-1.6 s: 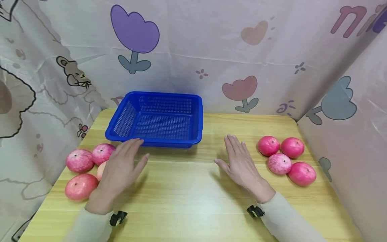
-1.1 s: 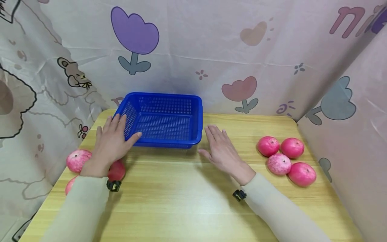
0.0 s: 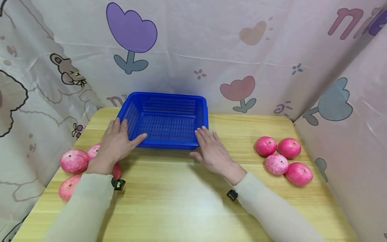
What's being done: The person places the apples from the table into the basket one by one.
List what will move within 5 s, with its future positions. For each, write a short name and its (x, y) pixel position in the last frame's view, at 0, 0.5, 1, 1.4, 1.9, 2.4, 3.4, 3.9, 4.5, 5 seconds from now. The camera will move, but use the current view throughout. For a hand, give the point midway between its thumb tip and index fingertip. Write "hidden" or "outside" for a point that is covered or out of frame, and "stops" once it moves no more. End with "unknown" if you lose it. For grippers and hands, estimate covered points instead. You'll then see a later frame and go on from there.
blue plastic basket: (164, 121) (173, 123) (182, 125) (187, 127) (191, 128) (196, 130) (199, 133) (202, 133) stops
left hand: (129, 127) (139, 131) (149, 134) (154, 136) (155, 136) unknown
right hand: (190, 143) (200, 144) (210, 147) (217, 149) unknown

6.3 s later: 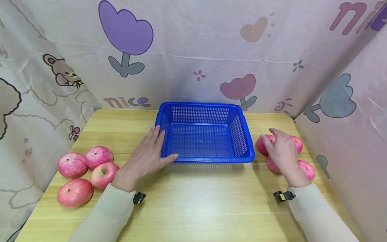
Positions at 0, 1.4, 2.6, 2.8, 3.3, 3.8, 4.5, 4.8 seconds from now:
red apple: (266, 145) (263, 141) (231, 113) (218, 111) (197, 113) (187, 122) (183, 125) (181, 126)
right hand: (264, 133) (262, 138) (229, 113) (215, 111) (192, 112) (181, 122) (177, 125) (175, 125)

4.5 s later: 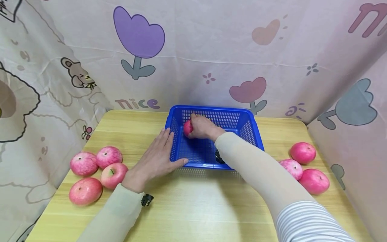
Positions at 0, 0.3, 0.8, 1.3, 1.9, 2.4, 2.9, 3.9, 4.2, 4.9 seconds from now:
right hand: (185, 128) (183, 128) (182, 128) (184, 128) (184, 129) (184, 129) (185, 127) (218, 107) (244, 115) (292, 133)

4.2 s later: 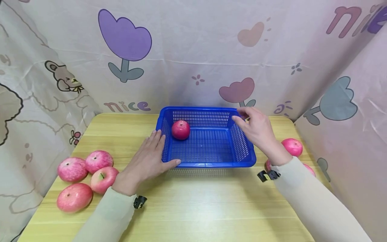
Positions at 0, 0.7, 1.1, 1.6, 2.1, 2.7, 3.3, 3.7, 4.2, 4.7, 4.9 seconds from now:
red apple: (291, 148) (291, 148) (291, 148) (288, 148) (287, 147) (285, 147) (285, 145) (284, 141) (275, 124) (231, 115) (219, 119)
right hand: (232, 114) (279, 130) (287, 137) (287, 144) (288, 148) (286, 148) (284, 144) (284, 140) (273, 122) (228, 114) (216, 119)

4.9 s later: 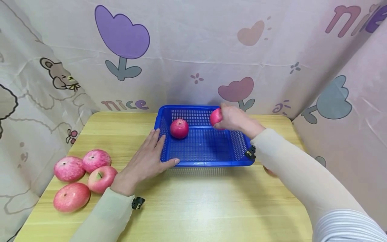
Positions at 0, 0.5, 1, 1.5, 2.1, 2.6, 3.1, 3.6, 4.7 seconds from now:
red apple: (218, 118) (205, 128) (202, 129) stops
right hand: (215, 118) (200, 125) (196, 126) (197, 126) (197, 127) (196, 128) (196, 128) (195, 128) (204, 111)

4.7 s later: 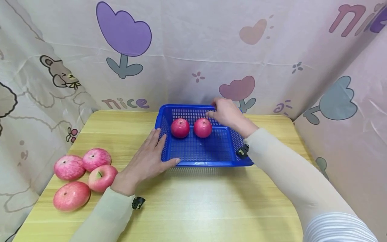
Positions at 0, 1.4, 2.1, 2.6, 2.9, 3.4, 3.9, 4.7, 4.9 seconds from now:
red apple: (303, 171) (303, 171) (303, 171) (299, 173) (299, 173) (300, 172) (304, 158) (245, 124) (236, 125)
right hand: (206, 110) (292, 145) (299, 165) (300, 171) (299, 172) (301, 171) (304, 159) (241, 122) (231, 123)

